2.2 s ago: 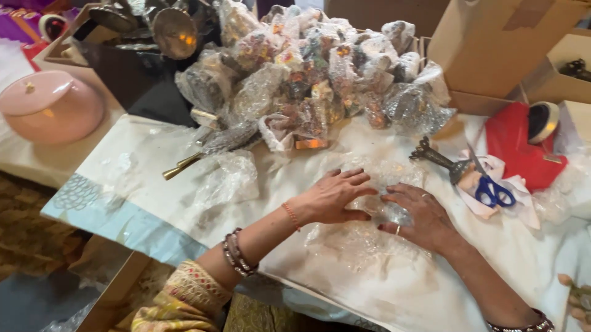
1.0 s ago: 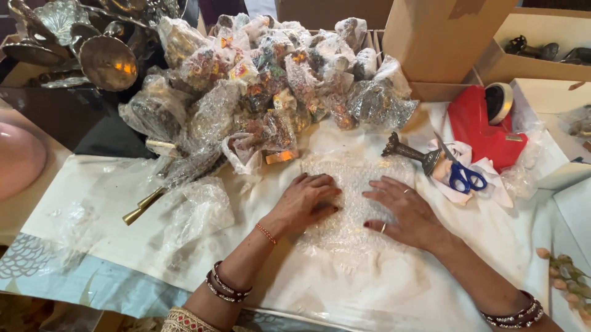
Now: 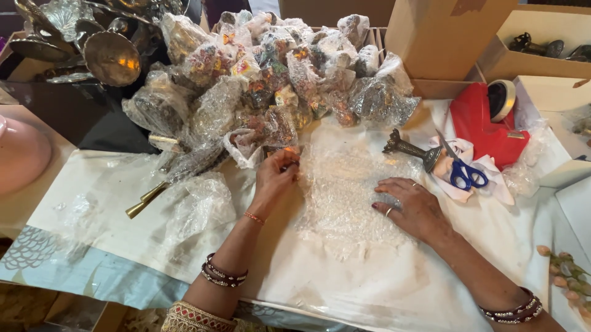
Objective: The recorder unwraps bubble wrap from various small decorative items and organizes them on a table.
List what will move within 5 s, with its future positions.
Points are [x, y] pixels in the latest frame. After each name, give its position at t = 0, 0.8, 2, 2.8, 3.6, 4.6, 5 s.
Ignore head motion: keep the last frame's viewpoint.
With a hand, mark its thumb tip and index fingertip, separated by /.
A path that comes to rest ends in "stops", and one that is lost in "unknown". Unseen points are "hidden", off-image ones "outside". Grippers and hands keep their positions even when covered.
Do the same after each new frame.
clear bubble wrap sheet: [351, 194] [358, 178] [363, 171] [363, 176] [372, 224] [361, 214] [359, 215]
blue-handled scissors: [461, 169] [461, 169] [461, 169] [461, 169] [461, 169] [459, 164] [470, 142]
left hand: [297, 167]/[299, 162] [339, 201]/[340, 195] [347, 191]/[348, 188] [338, 180]/[336, 185] [351, 189]/[347, 192] [336, 175]/[331, 181] [334, 176]/[332, 183]
right hand: [376, 207]/[377, 192] [366, 226]/[367, 194] [369, 210]/[380, 177] [385, 192]/[386, 186] [385, 195]/[387, 191] [460, 185]/[473, 164] [464, 157]/[467, 140]

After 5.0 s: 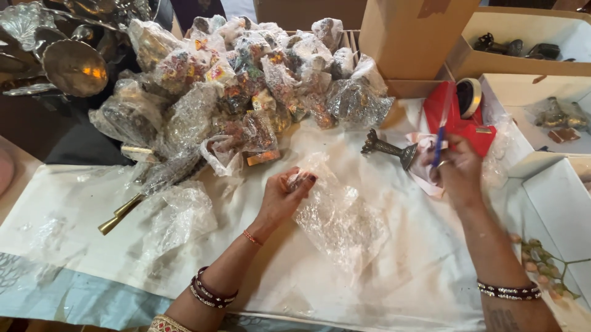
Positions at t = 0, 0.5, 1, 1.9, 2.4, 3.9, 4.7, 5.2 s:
clear bubble wrap sheet: [340, 217] [315, 238] [314, 254] [316, 253] [317, 257] [321, 252] [327, 259] [365, 223]
blue-handled scissors: [440, 140] [361, 202] [350, 215] [346, 211] [342, 213] [376, 183] [367, 187] [367, 187]
left hand: [314, 179]/[312, 187] [303, 182]/[305, 182] [316, 197]/[318, 198] [319, 199]/[316, 200] [320, 205]/[318, 203] [320, 189]/[316, 182] [335, 212]/[332, 203] [310, 179]/[309, 182]
right hand: [435, 155]/[438, 138] [368, 224]/[354, 207] [361, 234]/[346, 221] [361, 227]/[348, 214] [352, 238]/[347, 216] [385, 200]/[385, 189] [350, 217]/[353, 216] [410, 159]/[402, 166]

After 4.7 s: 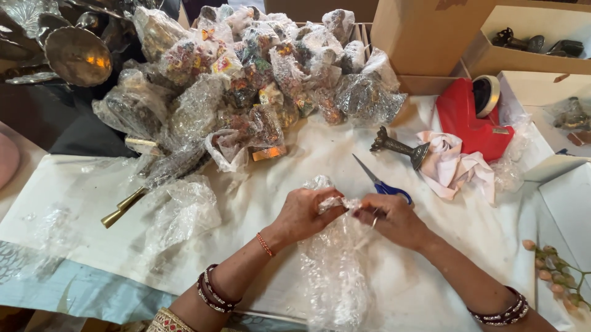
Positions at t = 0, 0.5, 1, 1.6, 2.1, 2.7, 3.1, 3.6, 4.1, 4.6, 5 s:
clear bubble wrap sheet: [334, 258] [373, 222] [359, 236] [369, 252] [370, 248] [304, 236] [308, 251] [308, 248] [305, 228] [303, 229] [300, 247]
blue-handled scissors: [380, 185] [380, 185] [380, 185] [380, 185] [380, 185] [380, 185] [380, 185] [380, 185] [380, 189] [362, 180] [341, 207]
left hand: [344, 211]/[341, 201] [318, 176]/[317, 178] [306, 167]/[305, 174] [326, 185]/[330, 183] [328, 193]/[325, 196] [313, 173]/[313, 174] [341, 200]/[335, 194] [335, 196]/[335, 200] [288, 153]/[290, 157] [302, 165]/[301, 165] [323, 184]/[327, 182]
right hand: [358, 215]/[361, 214] [422, 157]/[414, 164] [392, 174]/[405, 160] [370, 197]/[373, 194] [379, 186]/[379, 187] [375, 188]/[377, 179] [360, 205]/[359, 201] [379, 184]/[375, 190] [382, 204]/[390, 186] [377, 197]/[372, 178] [355, 226]/[346, 198]

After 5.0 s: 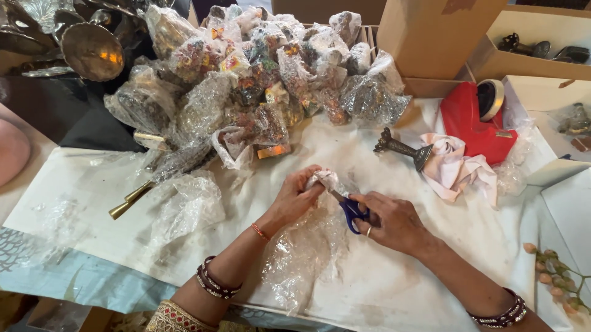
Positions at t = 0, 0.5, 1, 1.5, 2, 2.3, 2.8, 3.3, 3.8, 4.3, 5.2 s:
clear bubble wrap sheet: [303, 244] [303, 231] [298, 240] [299, 242] [302, 244] [301, 241] [308, 230] [314, 231] [312, 231] [313, 233] [345, 216]
blue-handled scissors: [345, 204] [359, 190] [351, 207] [353, 204] [352, 206] [355, 201] [372, 182] [409, 162] [446, 168] [462, 165] [462, 165]
left hand: [327, 182]/[332, 181] [306, 162]/[307, 162] [316, 180]/[315, 178] [327, 186]/[322, 193] [328, 190]/[324, 196] [328, 184]/[323, 193] [310, 161]/[311, 173] [321, 169]/[315, 178] [323, 175]/[317, 178] [314, 170]/[320, 166] [324, 201]/[322, 150]
right hand: [359, 225]/[350, 197] [367, 212]/[363, 189] [355, 234]/[354, 209] [360, 230]/[355, 207] [358, 232]/[354, 207] [363, 222]/[355, 200] [381, 206]/[390, 175] [414, 177]/[423, 163] [456, 185]/[458, 176] [359, 216]/[359, 186] [360, 227]/[356, 188]

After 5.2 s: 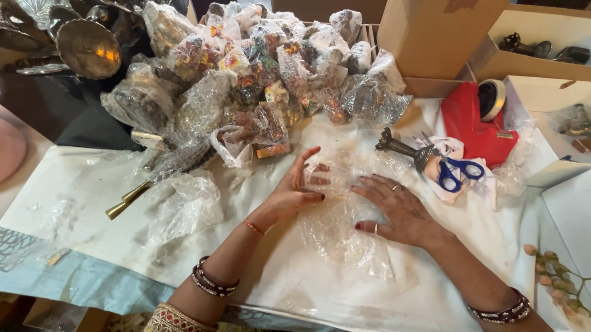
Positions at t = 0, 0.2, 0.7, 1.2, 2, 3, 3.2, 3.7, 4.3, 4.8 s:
clear bubble wrap sheet: [344, 214] [344, 204] [350, 210] [360, 211] [350, 192] [361, 219] [366, 218] [366, 216] [359, 211] [362, 209]
dark ornate metal candle holder: [405, 148] [405, 148] [405, 148] [405, 148] [405, 148] [405, 148] [405, 148] [406, 163] [381, 177] [376, 179]
left hand: [322, 199]/[320, 148] [304, 179]/[295, 141] [337, 199]/[340, 182] [344, 219]/[346, 196] [321, 189]/[311, 173] [341, 221]/[336, 180] [342, 220]/[338, 179] [347, 233]/[346, 194] [318, 204]/[322, 159] [332, 202]/[322, 174]
right hand: [358, 225]/[354, 186] [365, 218]/[362, 181] [360, 225]/[367, 174] [403, 178]/[413, 145] [380, 209]/[377, 175] [377, 208]/[380, 183] [414, 169]/[423, 143] [415, 175]/[420, 161] [389, 190]/[390, 174] [387, 186]/[389, 169]

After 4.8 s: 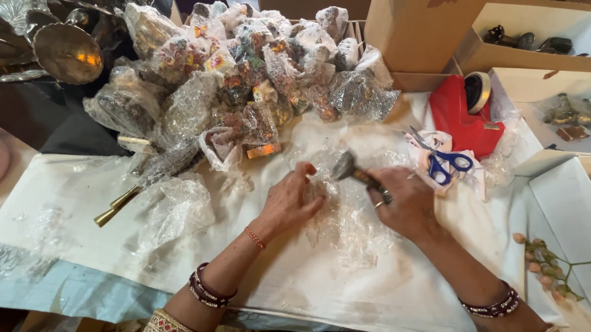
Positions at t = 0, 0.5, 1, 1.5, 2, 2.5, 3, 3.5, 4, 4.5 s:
clear bubble wrap sheet: [351, 207] [361, 205] [369, 200] [365, 182] [368, 184] [359, 180] [357, 182] [351, 179] [357, 185] [350, 185]
dark ornate metal candle holder: [363, 177] [357, 191] [358, 191] [358, 189] [357, 191] [353, 188] [354, 187] [353, 186] [357, 194] [356, 196]
left hand: [321, 201]/[310, 174] [332, 218]/[333, 208] [358, 258]/[358, 242] [350, 200]/[346, 195] [347, 227]/[348, 182] [318, 188]/[328, 176] [309, 185]/[317, 172] [309, 179]/[303, 183] [346, 216]/[349, 190] [331, 192]/[334, 185]
right hand: [374, 184]/[376, 167] [363, 201]/[364, 183] [365, 195]/[364, 184] [358, 227]/[354, 188] [365, 191]/[364, 184] [367, 189]/[365, 183] [370, 186]/[365, 182] [368, 187]/[369, 184] [380, 184]/[366, 183] [371, 204]/[367, 190]

